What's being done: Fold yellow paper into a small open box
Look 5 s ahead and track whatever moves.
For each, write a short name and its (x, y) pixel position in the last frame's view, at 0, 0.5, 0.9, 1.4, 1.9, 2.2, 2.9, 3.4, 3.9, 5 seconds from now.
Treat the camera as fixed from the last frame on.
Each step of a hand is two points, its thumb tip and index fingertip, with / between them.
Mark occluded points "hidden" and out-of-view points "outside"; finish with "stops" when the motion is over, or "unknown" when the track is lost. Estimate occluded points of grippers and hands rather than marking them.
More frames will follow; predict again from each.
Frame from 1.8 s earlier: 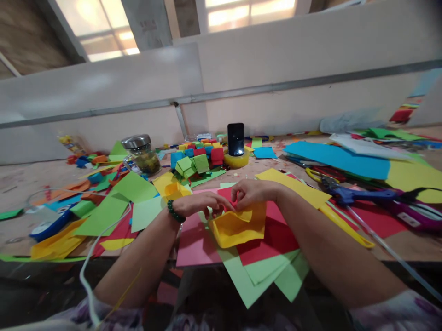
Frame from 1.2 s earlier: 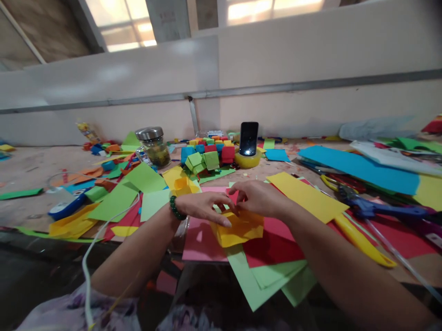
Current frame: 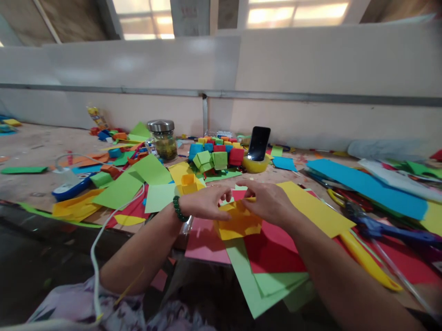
yellow folded paper box: (239, 222) (240, 223) (239, 210) (245, 210) (247, 212) (248, 210) (249, 214) (249, 219) (250, 220) (249, 202)
left hand: (230, 218)/(233, 205) (233, 213)/(238, 206) (232, 202)/(238, 202) (235, 197)/(238, 196) (241, 203)/(236, 204) (236, 199)/(236, 200) (241, 201)/(242, 197) (237, 210)/(239, 210) unknown
right hand: (247, 200)/(237, 185) (242, 198)/(236, 185) (236, 197)/(238, 173) (245, 196)/(242, 174) (244, 199)/(240, 181) (247, 194)/(243, 182) (244, 199)/(241, 180) (243, 207)/(238, 191) (247, 208)/(238, 193) (253, 186)/(254, 165)

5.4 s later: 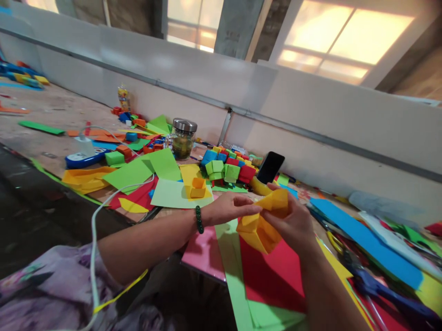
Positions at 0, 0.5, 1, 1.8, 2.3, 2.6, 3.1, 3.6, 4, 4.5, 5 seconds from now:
yellow folded paper box: (261, 224) (254, 230) (251, 226) (244, 205) (243, 211) (241, 207) (238, 207) (239, 211) (238, 215) (239, 221) (244, 224)
left hand: (261, 212)/(260, 215) (247, 220)/(252, 219) (246, 218)/(252, 215) (237, 202)/(241, 202) (236, 208)/(242, 202) (233, 205)/(239, 201) (234, 204)/(241, 200) (233, 208)/(238, 207) (233, 213)/(239, 210) (244, 216)/(241, 216) (247, 217)/(243, 219)
right hand: (262, 208)/(267, 186) (255, 214)/(254, 193) (253, 214)/(252, 192) (253, 204)/(254, 206) (249, 213)/(254, 208) (246, 216)/(249, 210) (249, 211)/(248, 202) (248, 211)/(246, 212) (248, 219)/(243, 218) (248, 219)/(240, 221) (250, 224)/(243, 218)

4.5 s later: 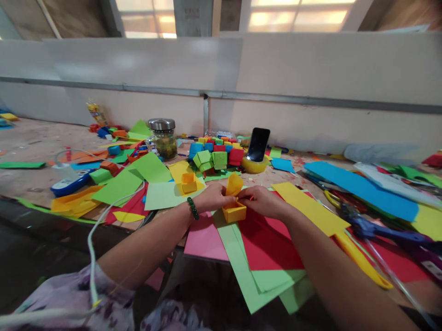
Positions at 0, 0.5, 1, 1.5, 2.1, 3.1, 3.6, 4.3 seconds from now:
yellow folded paper box: (234, 203) (239, 205) (241, 209) (239, 209) (234, 187) (245, 191) stops
left hand: (237, 198)/(236, 199) (240, 198)/(238, 201) (242, 209)/(244, 200) (234, 204)/(240, 198) (235, 178)/(235, 178) (238, 184)/(243, 182) (238, 177)/(242, 178) (239, 187)/(244, 180)
right hand: (242, 200)/(235, 204) (244, 204)/(237, 200) (243, 205)/(241, 202) (242, 203)/(238, 199) (254, 184)/(247, 177) (248, 191)/(244, 191) (246, 182)/(244, 180) (250, 184)/(244, 182)

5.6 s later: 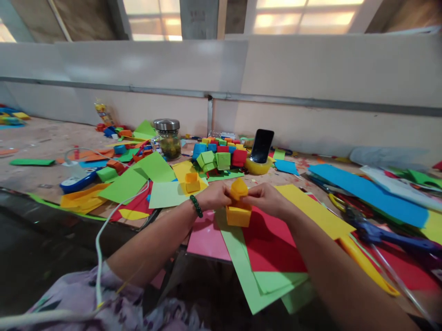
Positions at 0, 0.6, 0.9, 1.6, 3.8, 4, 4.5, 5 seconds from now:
yellow folded paper box: (238, 207) (238, 216) (238, 215) (238, 212) (245, 210) (245, 217) (246, 215) (248, 217)
left hand: (230, 204)/(239, 205) (230, 206)/(237, 210) (233, 203)/(236, 210) (249, 208)/(242, 203) (241, 226)/(250, 205) (241, 230)/(249, 212) (245, 234)/(252, 212) unknown
right hand: (241, 197)/(241, 205) (239, 203)/(242, 207) (238, 201)/(245, 208) (246, 200)/(245, 205) (271, 200)/(256, 194) (271, 224)/(255, 223) (263, 220)/(255, 225) (252, 206)/(245, 201)

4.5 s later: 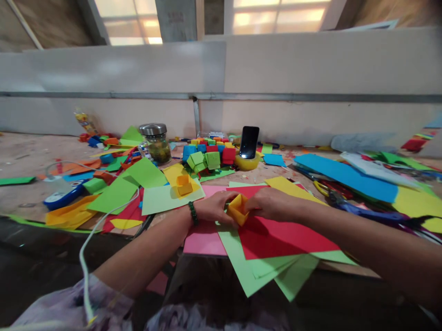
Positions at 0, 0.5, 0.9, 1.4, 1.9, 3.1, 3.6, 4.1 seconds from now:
yellow folded paper box: (238, 210) (241, 212) (239, 212) (229, 179) (226, 190) (214, 186) (220, 182) (223, 182)
right hand: (255, 213)/(248, 218) (244, 201)/(236, 196) (238, 200)/(232, 199) (233, 182)/(233, 186) (229, 190)/(228, 190) (229, 176)/(230, 179) (216, 196)/(226, 205) (216, 193)/(223, 201)

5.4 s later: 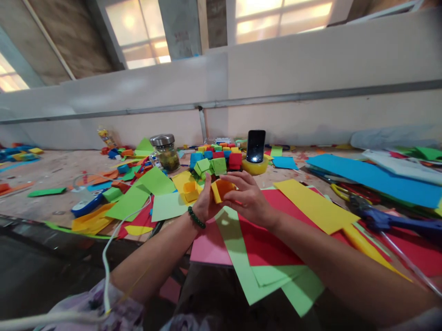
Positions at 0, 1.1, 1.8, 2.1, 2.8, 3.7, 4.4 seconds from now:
yellow folded paper box: (223, 190) (224, 186) (225, 190) (231, 195) (232, 202) (246, 212) (242, 211)
left hand: (210, 173)/(230, 180) (213, 174)/(222, 177) (216, 176)/(233, 181) (221, 179)/(238, 189) (228, 180)/(239, 189) (249, 231)/(252, 195) (249, 228)/(246, 212)
right hand: (223, 202)/(223, 200) (223, 192)/(227, 194) (235, 185)/(234, 187) (237, 187)/(236, 191) (241, 196)/(233, 191) (251, 200)/(253, 199) (249, 228)/(253, 232)

